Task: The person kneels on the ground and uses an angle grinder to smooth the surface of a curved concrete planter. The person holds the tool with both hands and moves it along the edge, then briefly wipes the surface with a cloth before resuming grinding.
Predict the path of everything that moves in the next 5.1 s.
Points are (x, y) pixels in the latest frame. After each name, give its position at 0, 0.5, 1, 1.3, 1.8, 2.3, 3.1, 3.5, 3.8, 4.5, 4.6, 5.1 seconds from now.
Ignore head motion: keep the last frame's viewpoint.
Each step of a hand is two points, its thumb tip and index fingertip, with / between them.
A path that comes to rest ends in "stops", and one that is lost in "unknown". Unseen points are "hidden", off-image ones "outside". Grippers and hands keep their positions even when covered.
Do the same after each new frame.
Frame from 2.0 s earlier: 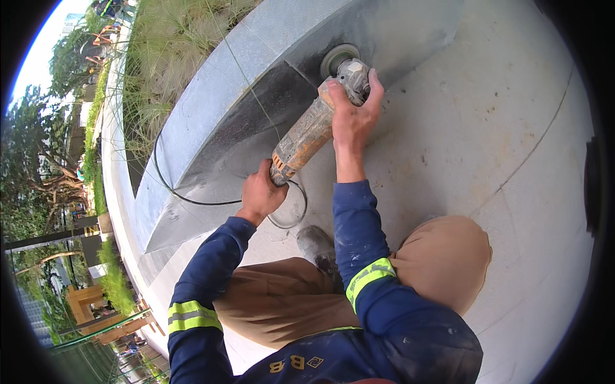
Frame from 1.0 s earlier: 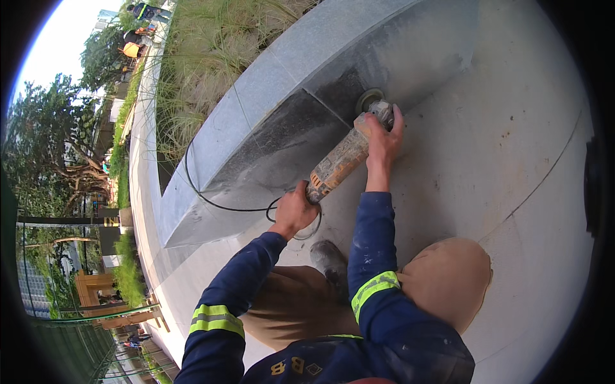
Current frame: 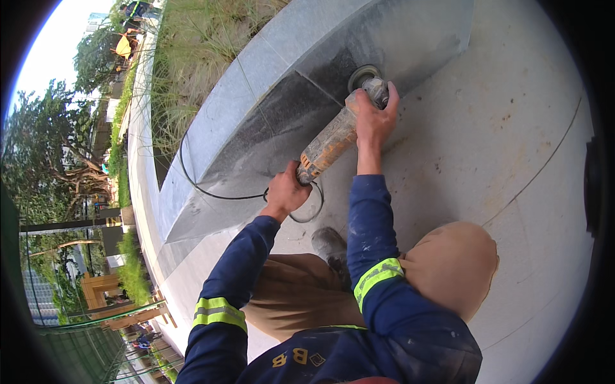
orange and gray corded angle grinder: (338, 134) (338, 136) (345, 141) (342, 140) (348, 144) (352, 141) (345, 146) (348, 145) (343, 139) (340, 139) (339, 137) (342, 126)
left hand: (305, 186)/(298, 167) (306, 185)/(299, 167) (311, 186)/(305, 169) (312, 188)/(305, 171) (314, 187)/(308, 170) (319, 187)/(311, 171) (314, 188)/(306, 173) (316, 187)/(307, 171) (315, 184)/(305, 168) (316, 186)/(306, 172) (316, 185)/(306, 171) (318, 177)/(308, 162)
right hand: (359, 87)/(389, 82) (362, 91)/(390, 86) (366, 101)/(391, 97) (364, 102)/(389, 97) (368, 108)/(392, 104) (371, 106)/(394, 101) (366, 111)/(389, 106) (366, 107)/(391, 103) (363, 102)/(390, 95) (358, 102)/(386, 91) (356, 99)/(384, 87) (357, 87)/(388, 76)

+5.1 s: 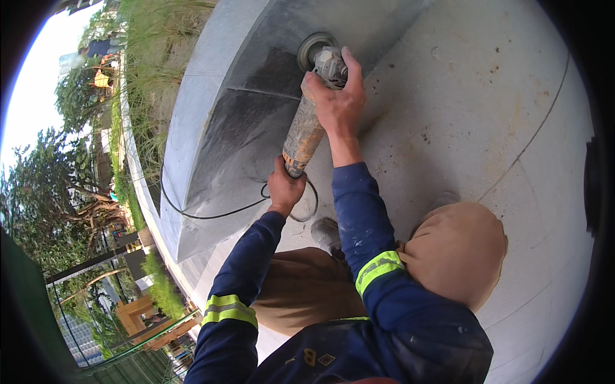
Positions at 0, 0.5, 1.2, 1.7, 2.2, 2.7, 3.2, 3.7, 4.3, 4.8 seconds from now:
orange and gray corded angle grinder: (308, 118) (332, 119) (332, 116) (302, 128) (290, 126) (296, 130) (324, 131) (300, 125) (303, 125) (310, 130)
left hand: (300, 172)/(287, 159) (308, 171)/(298, 157) (306, 168)/(296, 152) (289, 182)/(278, 167) (286, 181)/(274, 167) (290, 183)/(277, 168) (305, 178)/(294, 163) (293, 179)/(279, 162) (291, 176)/(278, 163) (296, 180)/(283, 165)
right hand: (309, 76)/(343, 53) (344, 73)/(370, 64) (345, 67)/(372, 59) (306, 82)/(343, 62) (285, 84)/(326, 54) (293, 87)/(332, 60) (332, 91)/(362, 79) (302, 83)/(339, 59) (305, 80)/(341, 58) (313, 83)/(348, 66)

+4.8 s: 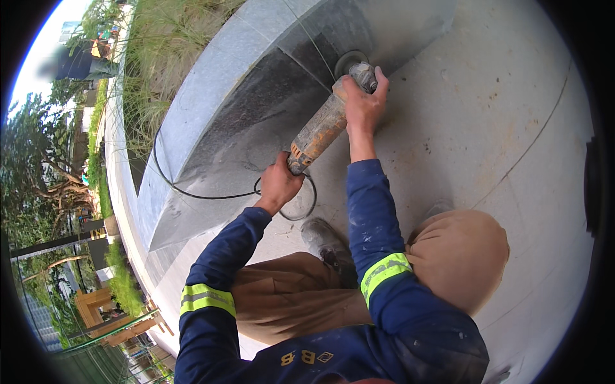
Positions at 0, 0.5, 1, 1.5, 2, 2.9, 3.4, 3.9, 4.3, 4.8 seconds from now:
orange and gray corded angle grinder: (327, 121) (322, 119) (333, 133) (332, 133) (332, 134) (304, 116) (312, 121) (308, 117) (305, 115) (320, 114)
left hand: (298, 173)/(287, 156) (297, 171)/(287, 156) (303, 176)/(295, 163) (302, 176)/(293, 163) (300, 176)/(292, 163) (286, 171)/(275, 155) (291, 177)/(281, 160) (286, 172)/(275, 158) (284, 171)/(273, 155) (290, 171)/(279, 156)
right hand: (345, 75)/(376, 68) (339, 74)/(372, 64) (353, 97)/(378, 93) (351, 93)/(376, 89) (350, 94)/(375, 88) (321, 72)/(360, 56) (327, 76)/(364, 63) (326, 73)/(362, 59) (322, 70)/(362, 55) (337, 61)/(371, 51)

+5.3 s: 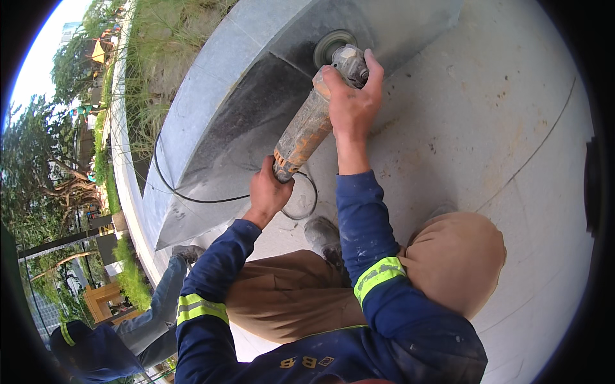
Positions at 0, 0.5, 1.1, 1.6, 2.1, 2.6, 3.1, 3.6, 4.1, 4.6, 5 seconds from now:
orange and gray corded angle grinder: (310, 120) (310, 114) (316, 119) (322, 126) (311, 118) (315, 126) (322, 130) (333, 133) (331, 125) (333, 130) (327, 124)
left hand: (288, 174)/(278, 158) (287, 174)/(275, 156) (290, 173)/(281, 157) (294, 176)/(284, 160) (289, 172)/(278, 158) (288, 176)/(279, 160) (294, 177)/(286, 162) (299, 175)/(292, 160) (301, 171)/(293, 156) (302, 174)/(293, 159) (297, 171)/(289, 156)
right hand: (330, 66)/(370, 52) (332, 62)/(369, 49) (335, 73)/(371, 63) (342, 82)/(375, 74) (328, 75)/(366, 61) (332, 85)/(367, 74) (342, 91)/(373, 83) (354, 93)/(379, 89) (355, 87)/(381, 83) (352, 89)/(380, 83) (349, 88)/(379, 79)

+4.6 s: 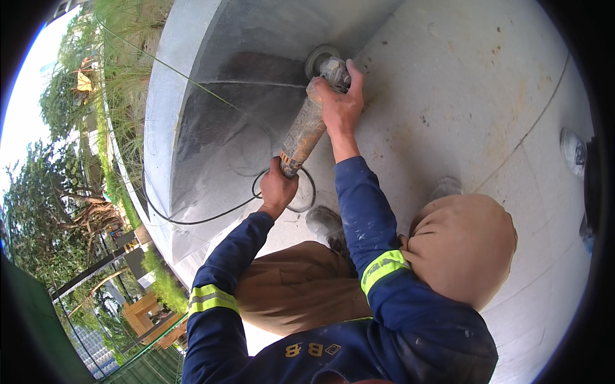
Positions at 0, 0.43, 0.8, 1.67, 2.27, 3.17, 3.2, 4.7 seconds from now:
orange and gray corded angle grinder: (309, 122) (302, 117) (302, 123) (266, 128) (273, 129) (291, 135) (297, 135) (275, 135)
left hand: (290, 170)/(278, 157) (285, 168)/(274, 154) (282, 174)/(272, 160) (272, 181)/(258, 169) (272, 180)/(259, 168) (276, 184)/(267, 171) (278, 185)/(269, 172) (269, 182)/(257, 169)
right hand: (318, 77)/(350, 61) (313, 76)/(347, 58) (310, 81)/(345, 65) (258, 93)/(301, 54) (266, 92)/(308, 56) (289, 93)/(328, 69) (295, 92)/(332, 71) (277, 94)/(317, 67)

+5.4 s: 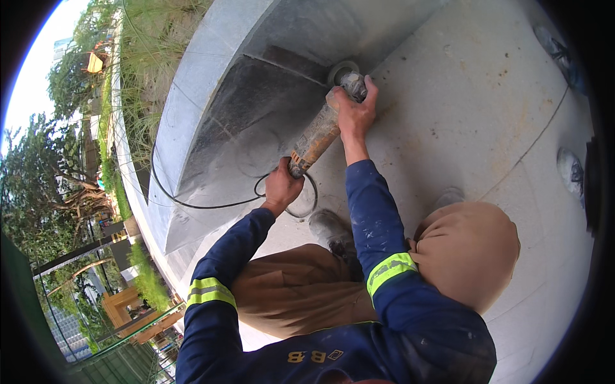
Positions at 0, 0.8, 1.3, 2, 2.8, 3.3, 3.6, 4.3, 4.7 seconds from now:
orange and gray corded angle grinder: (321, 129) (322, 133) (321, 130) (320, 130) (297, 122) (318, 128) (296, 124) (314, 127) (287, 121)
left hand: (297, 177)/(288, 163) (300, 178)/(290, 164) (299, 175)/(289, 160) (294, 178)/(286, 165) (286, 174)/(274, 162) (296, 177)/(287, 164) (286, 177)/(275, 164) (292, 177)/(282, 164) (282, 174)/(269, 162)
right hand: (334, 87)/(364, 76) (335, 94)/(363, 83) (336, 93)/(365, 83) (331, 93)/(362, 82) (300, 86)/(341, 62) (328, 88)/(362, 75) (299, 90)/(341, 63) (322, 87)/(358, 72) (288, 83)/(331, 52)

